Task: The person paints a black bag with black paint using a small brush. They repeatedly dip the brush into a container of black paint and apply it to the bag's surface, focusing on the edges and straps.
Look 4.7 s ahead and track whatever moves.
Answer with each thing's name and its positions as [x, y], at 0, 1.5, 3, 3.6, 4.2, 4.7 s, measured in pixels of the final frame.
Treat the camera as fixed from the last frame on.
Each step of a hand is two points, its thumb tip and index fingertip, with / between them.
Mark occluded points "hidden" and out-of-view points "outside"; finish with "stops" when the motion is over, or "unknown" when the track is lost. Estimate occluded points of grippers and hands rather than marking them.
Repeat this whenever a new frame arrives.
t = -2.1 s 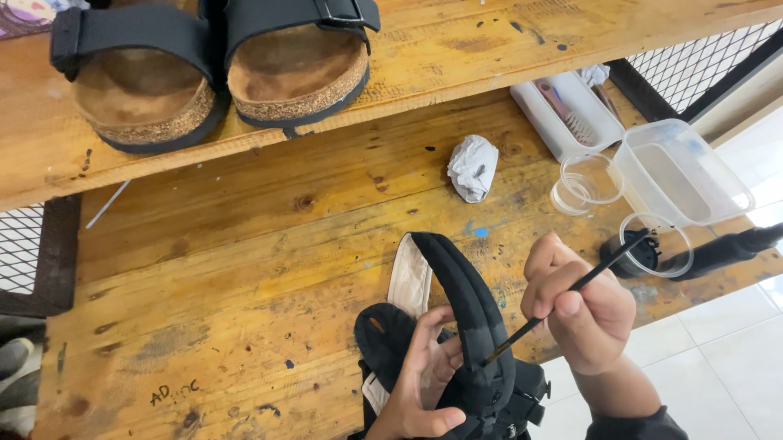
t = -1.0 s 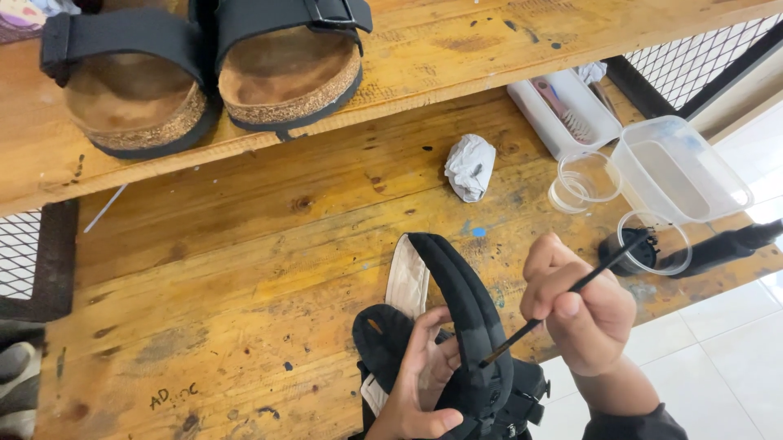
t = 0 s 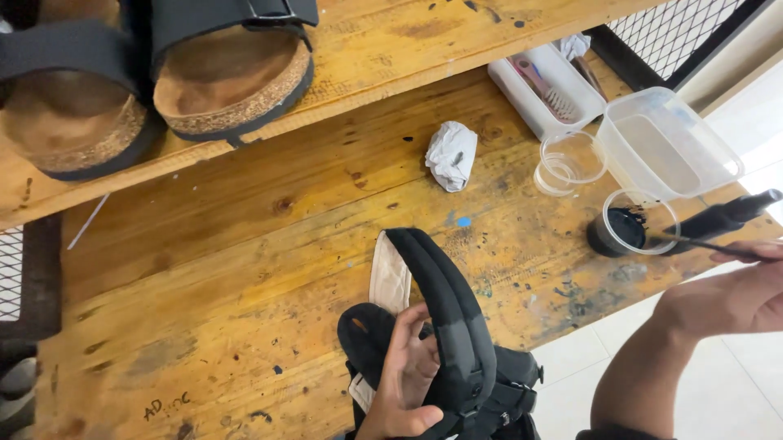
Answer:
small black paintbrush: [710, 247] [705, 227] [538, 302] [557, 299] [559, 316] [563, 322]
right hand: outside/[747, 256] [766, 244]/[727, 247] [551, 293]/[526, 312] [568, 295]/[541, 312] [572, 312]/[544, 327] [573, 325]/[543, 337]

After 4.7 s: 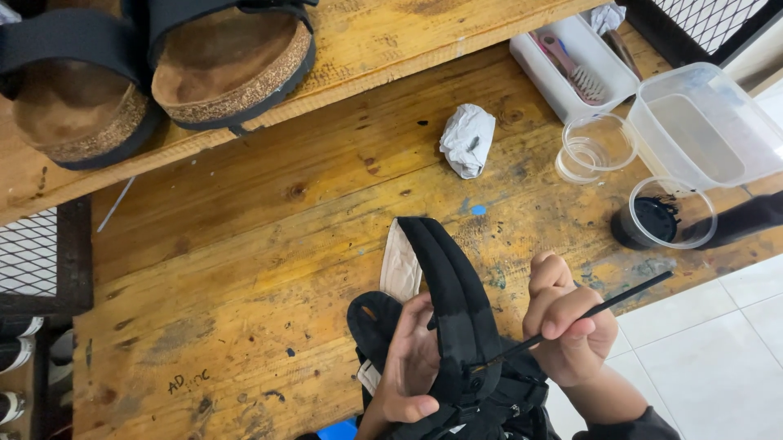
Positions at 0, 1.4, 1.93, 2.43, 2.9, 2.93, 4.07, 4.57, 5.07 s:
small black paintbrush: [573, 320] [583, 317] [577, 325] [583, 315] [577, 323] [573, 324] [740, 236] [734, 228] [710, 256]
right hand: [583, 324]/[551, 334] [594, 321]/[560, 330] [584, 327]/[551, 337] [593, 319]/[558, 328] [585, 323]/[553, 334] [583, 324]/[551, 335] [738, 222]/[717, 224] [726, 216]/[709, 217] [763, 257]/[736, 237]

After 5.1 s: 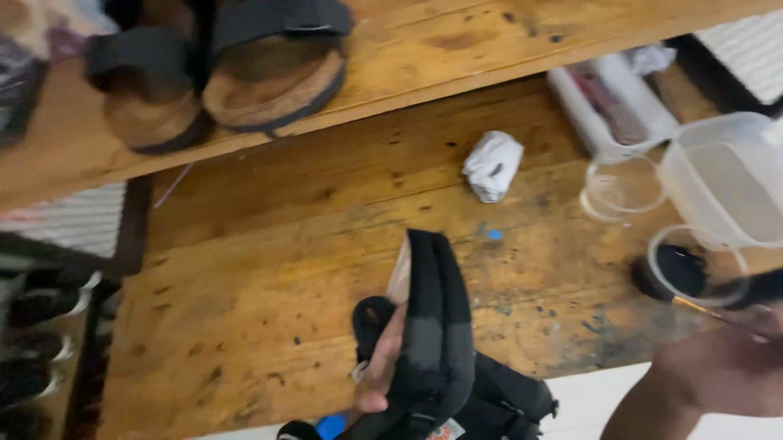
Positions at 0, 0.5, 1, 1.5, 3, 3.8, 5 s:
small black paintbrush: [728, 320] [533, 329] [525, 326] [524, 327] [529, 336] [530, 350] [542, 345]
black bag with padded straps: [440, 361] [430, 378] [431, 374] [429, 373] [432, 373] hidden [429, 378]
left hand: outside/[448, 384] [382, 405]/[422, 302] [381, 403]/[423, 302] [380, 404]/[422, 304] [387, 419]/[426, 319] unknown
right hand: outside/[759, 304] [542, 329]/[517, 336] [531, 326]/[506, 334] [531, 325]/[506, 334] [535, 335]/[509, 343] [532, 353]/[508, 360] [541, 349]/[519, 354]

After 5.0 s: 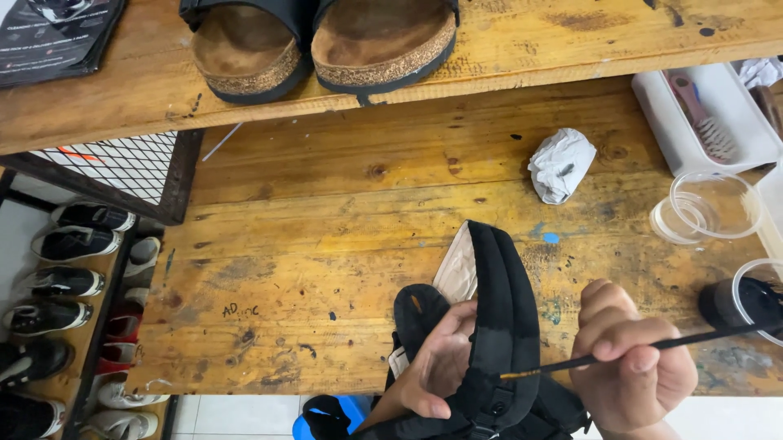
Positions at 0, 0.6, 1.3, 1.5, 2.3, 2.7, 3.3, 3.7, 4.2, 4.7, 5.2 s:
small black paintbrush: [636, 350] [638, 344] [649, 358] [630, 341] [623, 341] outside outside outside outside outside [616, 299]
black bag with padded straps: [487, 364] [487, 365] [488, 366] [487, 366] [486, 367] [500, 367] [481, 343] [482, 345] [483, 345] [493, 365] [482, 352]
left hand: [447, 397]/[487, 297] [448, 399]/[488, 298] [447, 397]/[490, 297] [447, 397]/[489, 297] [445, 401]/[490, 299] [456, 409]/[487, 303] [452, 326]/[464, 303] [455, 325]/[470, 305] [466, 327]/[471, 309] [495, 348]/[501, 323] [470, 394]/[510, 322]
right hand: [640, 354]/[603, 356] [640, 349]/[602, 351] [667, 365]/[629, 359] [644, 348]/[619, 344] [636, 341]/[609, 344] outside outside outside outside outside [633, 294]/[613, 318]

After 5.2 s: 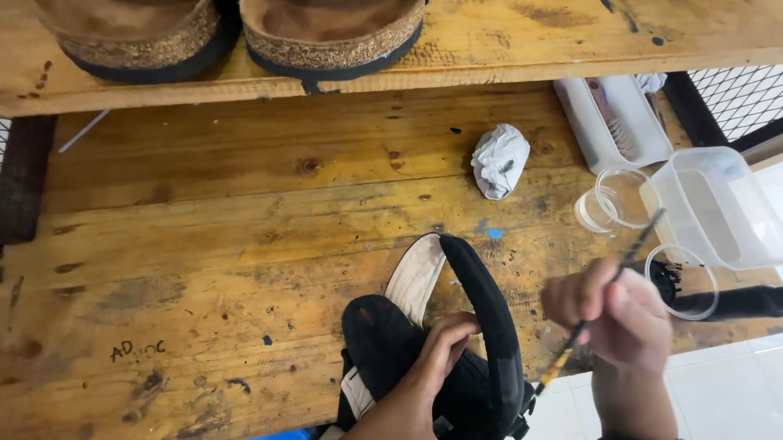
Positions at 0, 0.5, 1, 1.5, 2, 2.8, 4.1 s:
small black paintbrush: [597, 303] [569, 300] [561, 300] [566, 302] [569, 306] [571, 306] [590, 330]
right hand: [614, 298]/[596, 323] [567, 302]/[555, 327] [558, 305]/[547, 327] [558, 311]/[547, 334] [556, 315]/[547, 339] [554, 315]/[543, 339] [574, 339]/[555, 363]

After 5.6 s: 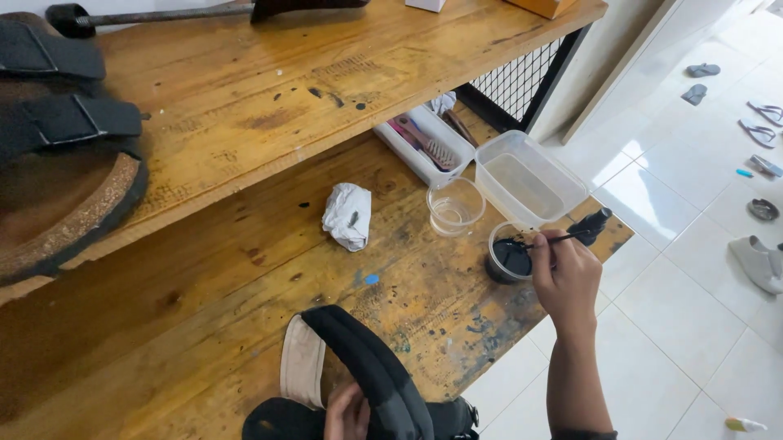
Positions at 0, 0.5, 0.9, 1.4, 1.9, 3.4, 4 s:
small black paintbrush: [548, 241] [548, 241] [597, 237] [397, 332] [362, 340] [360, 337] [365, 348]
black bag with padded straps: [371, 394] [373, 391] [383, 403] [387, 417] [334, 439] [331, 439] [345, 437]
left hand: [350, 398]/[357, 382] [353, 408]/[360, 380] [376, 400]/[376, 376] [382, 393]/[386, 364] outside/[359, 386] outside/[359, 385] outside/[363, 384]
right hand: [541, 237]/[537, 241] [541, 236]/[537, 242] [599, 231]/[579, 236] [396, 341]/[395, 368] [359, 352]/[369, 375] [355, 354]/[365, 374] [359, 362]/[370, 383]

